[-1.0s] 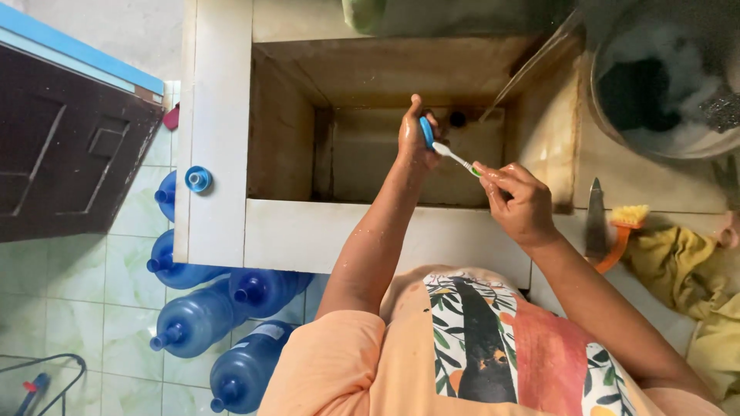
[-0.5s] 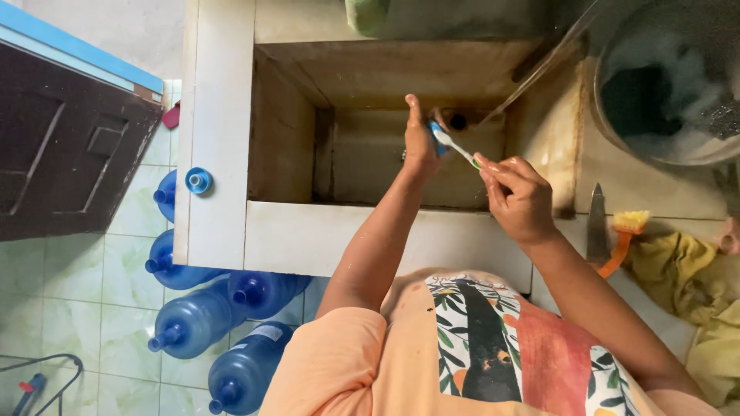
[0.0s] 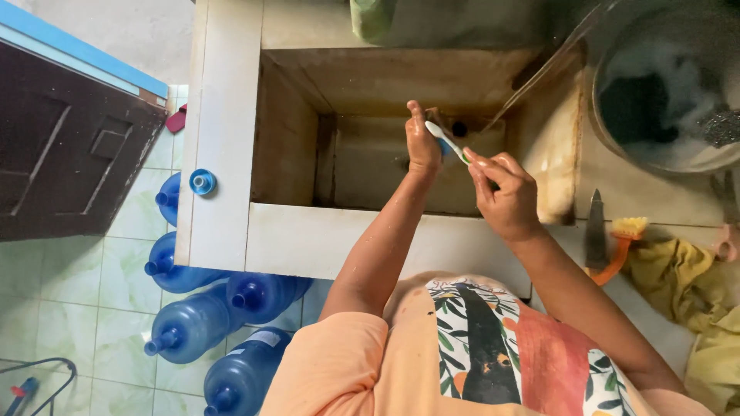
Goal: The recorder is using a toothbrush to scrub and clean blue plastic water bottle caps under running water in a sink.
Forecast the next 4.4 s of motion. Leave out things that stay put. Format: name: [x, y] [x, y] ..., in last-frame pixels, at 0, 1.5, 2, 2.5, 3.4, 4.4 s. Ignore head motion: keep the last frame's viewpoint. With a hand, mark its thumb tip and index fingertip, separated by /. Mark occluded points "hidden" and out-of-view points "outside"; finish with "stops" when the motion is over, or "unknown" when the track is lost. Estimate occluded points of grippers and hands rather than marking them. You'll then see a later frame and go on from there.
blue plastic bottle cap: [442, 144] [418, 139] [430, 136] [439, 138] [437, 130] [439, 121]
white and green toothbrush: [458, 151] [468, 165] [459, 162] [460, 157] [464, 155] [454, 147]
left hand: [407, 99]/[434, 128] [379, 119]/[413, 132] [384, 110]/[420, 131] [428, 116]/[435, 130] [429, 114]/[431, 115] [392, 106]/[447, 88]
right hand: [475, 166]/[471, 149] [486, 179]/[477, 163] [479, 174]/[470, 157] [477, 173]/[468, 157] [480, 173]/[473, 157] [479, 164]/[469, 145]

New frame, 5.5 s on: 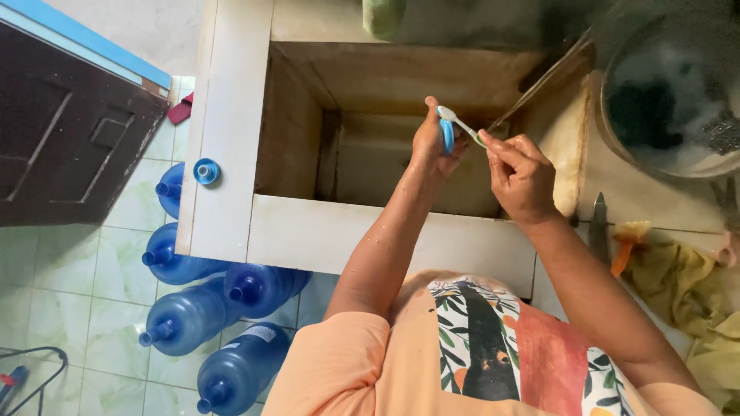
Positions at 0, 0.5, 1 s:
blue plastic bottle cap: [446, 135] [442, 136] [441, 119]
white and green toothbrush: [471, 132] [475, 149] [467, 156]
left hand: [428, 96]/[447, 124] [409, 100]/[441, 117] [407, 95]/[441, 106]
right hand: [491, 151]/[483, 133] [494, 167]/[486, 148] [484, 170]/[475, 156]

